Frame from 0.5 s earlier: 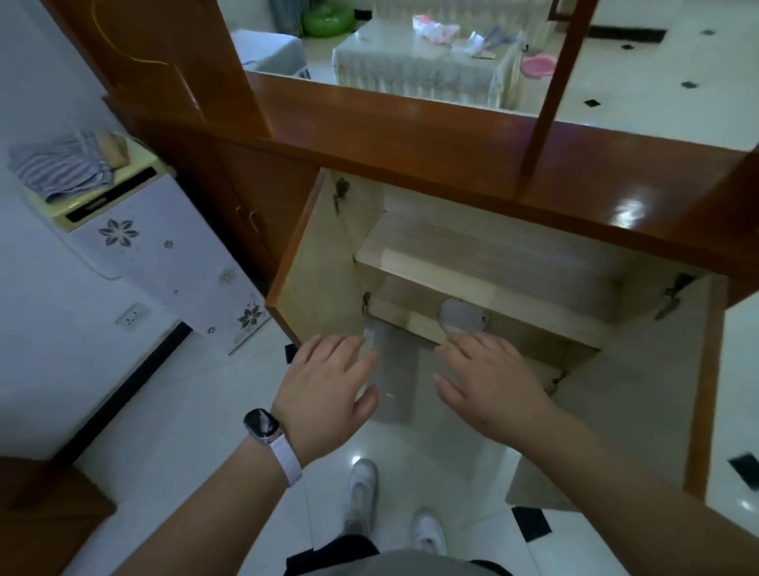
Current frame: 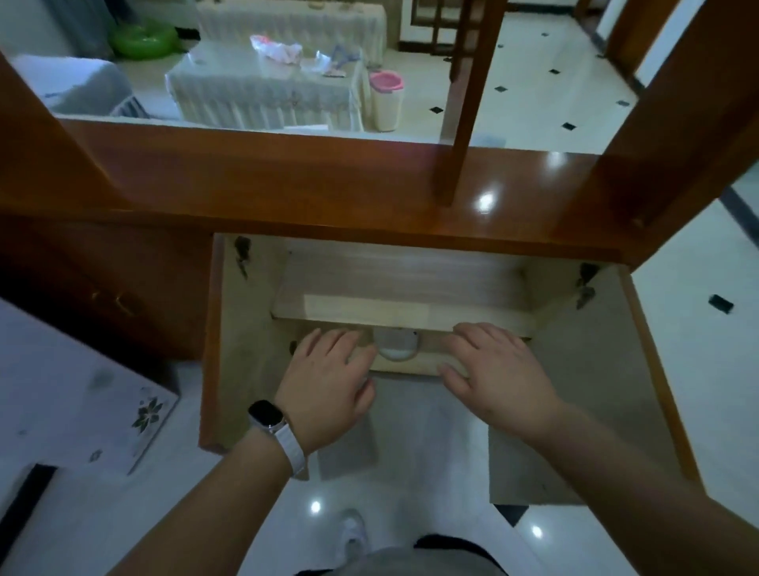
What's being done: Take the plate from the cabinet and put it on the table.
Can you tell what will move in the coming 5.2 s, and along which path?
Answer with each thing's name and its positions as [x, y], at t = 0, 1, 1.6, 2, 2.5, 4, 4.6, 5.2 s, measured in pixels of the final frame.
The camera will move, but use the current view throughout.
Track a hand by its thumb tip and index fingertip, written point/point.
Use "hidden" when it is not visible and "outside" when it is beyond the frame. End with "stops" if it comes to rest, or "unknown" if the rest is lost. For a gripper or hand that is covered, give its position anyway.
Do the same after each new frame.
white plate with cartoon-patterned rim: [397, 341] [397, 341] [397, 341] [399, 338] [398, 338] [400, 410] [527, 548] hidden
left hand: [368, 382]/[366, 355] [393, 359]/[390, 349] [389, 370]/[391, 359] [383, 348]/[384, 344] [381, 349]/[379, 340] [360, 430]/[367, 405] [445, 503]/[472, 462] outside
right hand: [448, 369]/[454, 354] [435, 354]/[442, 352] [427, 361]/[432, 356] [421, 352]/[427, 352] [417, 349]/[413, 340] [445, 451]/[437, 421] outside/[580, 560] unknown

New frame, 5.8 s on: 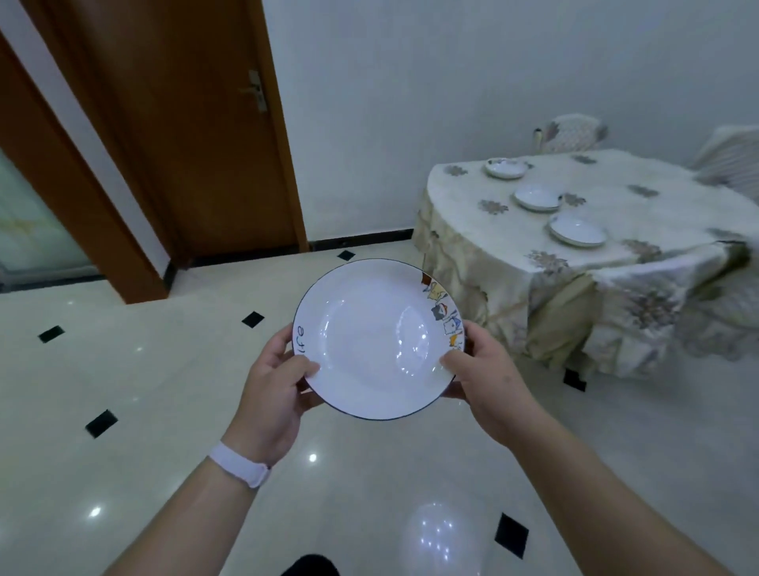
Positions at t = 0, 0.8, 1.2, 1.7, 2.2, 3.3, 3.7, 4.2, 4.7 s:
white plate with cartoon-patterned rim: [378, 338] [359, 220] [365, 199] [404, 174] [432, 155] [431, 132] [445, 142] [464, 159] [471, 174]
left hand: [316, 369]/[318, 325] [318, 228]/[328, 202] [329, 206]/[340, 184] [374, 180]/[382, 165] [405, 160]/[412, 145] [411, 133]/[421, 124] [426, 141]/[437, 133] [444, 157]/[457, 152] [452, 171]/[466, 168]
right hand: [447, 366]/[427, 331] [395, 245]/[392, 222] [396, 221]/[392, 202] [430, 188]/[426, 172] [456, 168]/[453, 156] [442, 145]/[443, 134] [454, 155]/[458, 146] [470, 170]/[475, 159] [473, 182]/[481, 179]

